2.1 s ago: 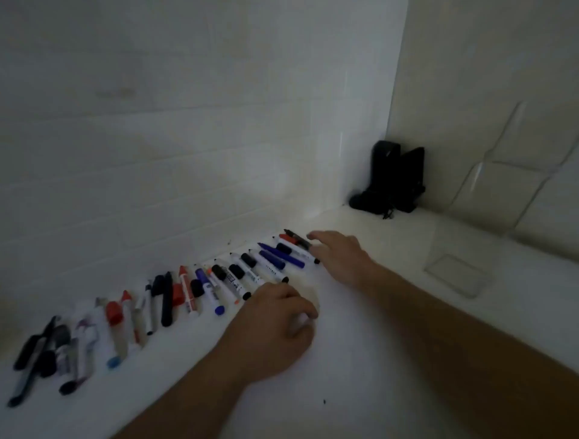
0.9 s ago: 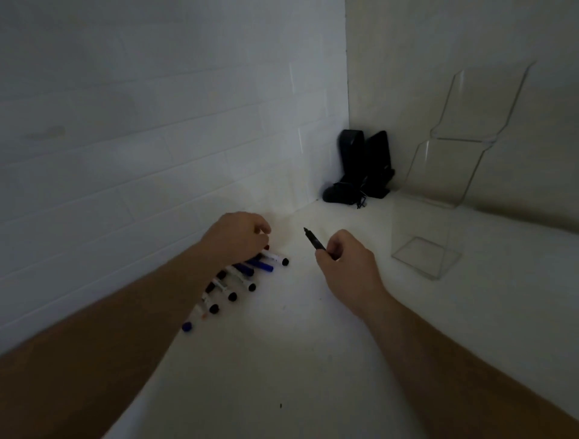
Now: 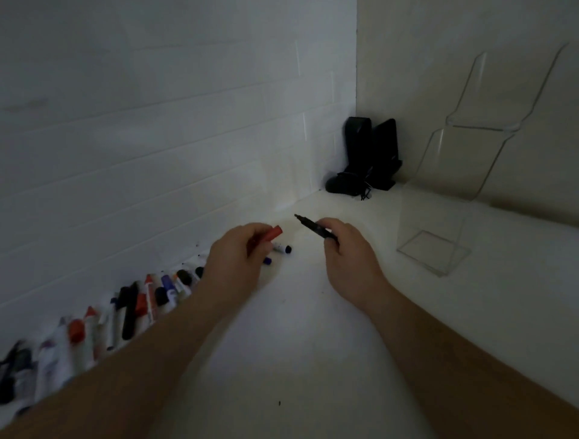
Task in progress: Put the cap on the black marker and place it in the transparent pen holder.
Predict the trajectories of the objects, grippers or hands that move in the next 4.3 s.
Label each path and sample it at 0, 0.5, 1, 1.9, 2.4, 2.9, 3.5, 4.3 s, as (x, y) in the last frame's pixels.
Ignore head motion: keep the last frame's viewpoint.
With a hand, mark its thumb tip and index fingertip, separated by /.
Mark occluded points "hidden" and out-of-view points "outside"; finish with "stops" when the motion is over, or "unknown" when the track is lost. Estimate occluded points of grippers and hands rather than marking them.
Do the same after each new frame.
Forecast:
slim black marker: (319, 230) (312, 253) (309, 259) (315, 254) (418, 161) (427, 212) (432, 223) hidden
red marker cap: (271, 235) (273, 256) (278, 259) (297, 250) (427, 117) (428, 174) (422, 170) hidden
left hand: (267, 240)/(273, 228) (265, 265)/(273, 252) (271, 262)/(281, 253) (271, 266)/(275, 245) (295, 302)/(311, 303) (297, 303)/(312, 305) (297, 304)/(311, 306) (293, 302)/(307, 302)
right hand: (328, 236)/(317, 222) (301, 255)/(302, 249) (294, 262)/(293, 255) (305, 257)/(299, 249) (415, 135)/(426, 108) (436, 199)/(429, 142) (430, 174)/(425, 164) (355, 223)/(338, 200)

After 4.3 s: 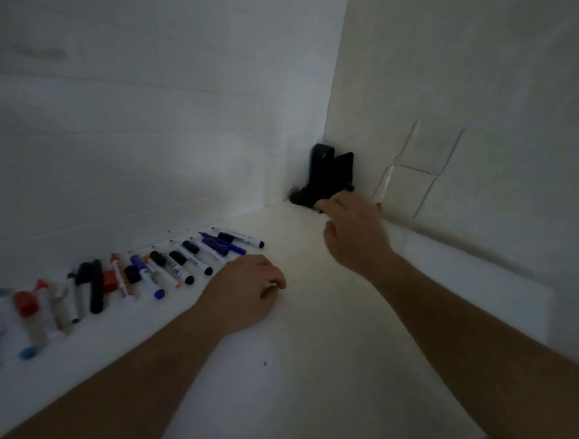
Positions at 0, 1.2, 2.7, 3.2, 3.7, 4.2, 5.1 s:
white-barrel black marker: (241, 237) (295, 224) (271, 243) (270, 253) (262, 253) (396, 179) (370, 238)
black marker cap: (225, 237) hidden (242, 246) (239, 254) (247, 251) (383, 166) (365, 214)
left hand: (273, 285)/(285, 285) (239, 235)/(234, 224) (242, 250)/(244, 229) (239, 255)/(245, 253) (250, 254)/(250, 248) (268, 286)/(281, 275) (263, 290)/(277, 284)
right hand: (331, 224)/(319, 204) (292, 230)/(291, 214) (257, 242)/(259, 241) (255, 249)/(272, 259) (258, 253)/(251, 246) (379, 177)/(383, 168) (372, 228)/(365, 206)

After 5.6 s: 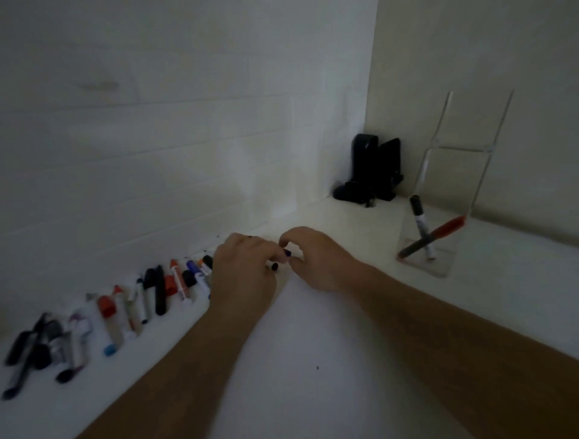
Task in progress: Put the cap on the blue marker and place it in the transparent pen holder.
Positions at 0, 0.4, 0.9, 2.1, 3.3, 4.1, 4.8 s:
slim blue marker: (286, 245) (298, 246) (317, 244) (318, 248) (318, 251) (437, 239) (437, 239)
blue marker cap: (263, 250) (263, 250) (263, 250) (274, 250) (292, 251) (421, 219) (421, 219)
white-barrel black marker: (257, 253) (257, 253) (257, 253) (257, 253) (257, 253) (257, 253) (277, 251)
left hand: (261, 267)/(283, 263) (252, 270)/(274, 263) (255, 239)/(269, 233) (270, 253)/(270, 246) (287, 262)/(285, 235) (309, 300)/(320, 291) (274, 276)/(278, 276)
right hand: (291, 260)/(280, 250) (310, 252)/(308, 246) (324, 246)/(319, 252) (310, 248)/(312, 245) (313, 248)/(305, 246) (445, 197)/(439, 165) (275, 271)/(268, 270)

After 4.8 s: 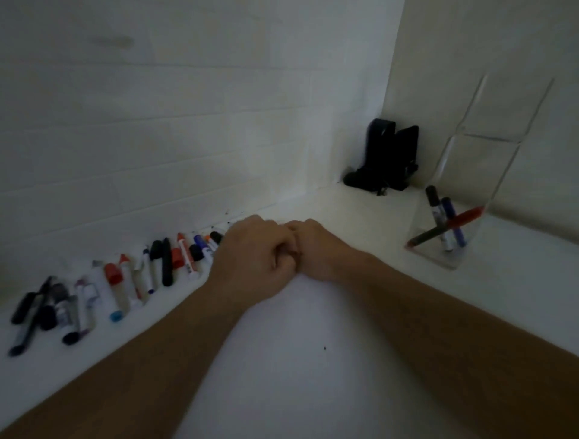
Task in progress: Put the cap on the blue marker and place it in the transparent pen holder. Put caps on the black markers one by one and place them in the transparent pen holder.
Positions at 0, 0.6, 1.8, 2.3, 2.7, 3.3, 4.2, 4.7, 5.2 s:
white-barrel black marker: (284, 235) (301, 233) (310, 213) (309, 224) (305, 233) (307, 240) (478, 189) (460, 231) (460, 231)
black marker cap: hidden hidden (264, 220) (265, 222) (278, 232) (281, 239) (486, 158) (472, 181) (460, 199)
left hand: (285, 255)/(289, 255) (252, 225)/(244, 211) (266, 229)/(271, 219) (267, 228)/(269, 212) (280, 232)/(280, 234) (286, 240)/(281, 242) (334, 297)/(342, 282) (328, 296)/(335, 283) (302, 280)/(279, 291)
right hand: (285, 251)/(277, 250) (308, 233)/(326, 243) (319, 219)/(311, 215) (303, 227)/(304, 221) (295, 233)/(294, 227) (296, 237)/(290, 235) (484, 172)/(493, 140) (465, 184)/(453, 172) (277, 260)/(263, 256)

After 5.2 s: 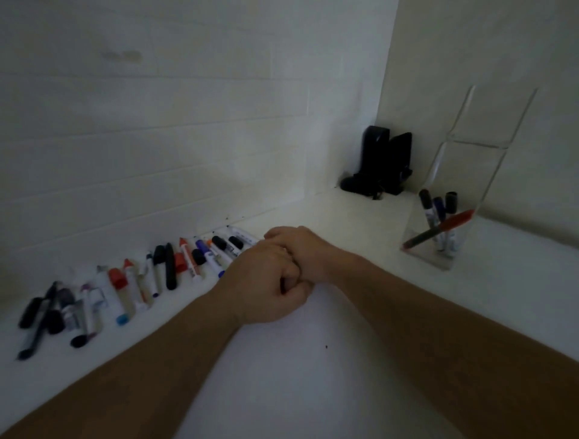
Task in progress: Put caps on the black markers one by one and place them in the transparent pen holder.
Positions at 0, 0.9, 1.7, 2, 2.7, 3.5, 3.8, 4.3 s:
white-barrel black marker: (243, 236) (317, 215) (305, 219) (300, 225) (296, 234) (397, 172) (477, 180) hidden
black marker cap: (235, 242) hidden (243, 225) (249, 228) (258, 237) (407, 149) (489, 157) (473, 171)
left hand: (303, 281)/(282, 292) (251, 242)/(248, 225) (244, 231)/(251, 222) (246, 234)/(251, 223) (259, 239)/(265, 235) (314, 281)/(327, 264) (321, 295)/(335, 286) (307, 285)/(319, 282)
right hand: (278, 263)/(264, 259) (314, 226)/(309, 221) (287, 226)/(298, 226) (284, 230)/(295, 230) (274, 236)/(284, 240) (396, 163)/(398, 150) (476, 169)/(486, 146) (463, 187)/(448, 171)

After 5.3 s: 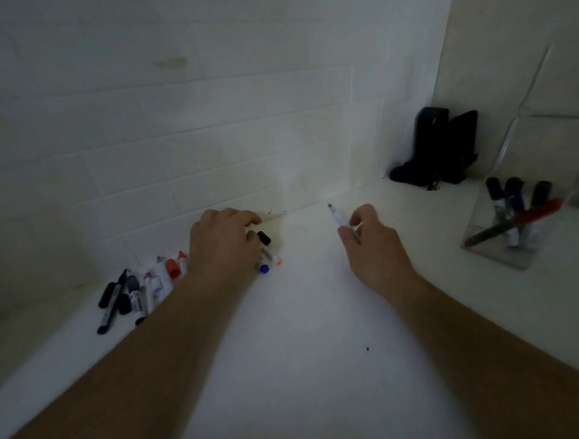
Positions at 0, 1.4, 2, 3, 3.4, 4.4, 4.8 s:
white-barrel black marker: (344, 224) (341, 221) (335, 227) (335, 238) (338, 239) (522, 139) hidden
black marker cap: (263, 238) (289, 218) (295, 221) (306, 237) (317, 240) (543, 94) hidden
left hand: (248, 232)/(256, 218) (288, 223)/(286, 214) (291, 227)/(297, 212) (300, 236)/(307, 241) (320, 243)/(321, 240) (357, 282)/(377, 255) (359, 287)/(379, 269)
right hand: (342, 224)/(351, 226) (338, 223)/(334, 213) (329, 228)/(328, 225) (321, 235)/(323, 239) (328, 238)/(320, 226) (537, 112)/(541, 83) (515, 174)/(510, 184)

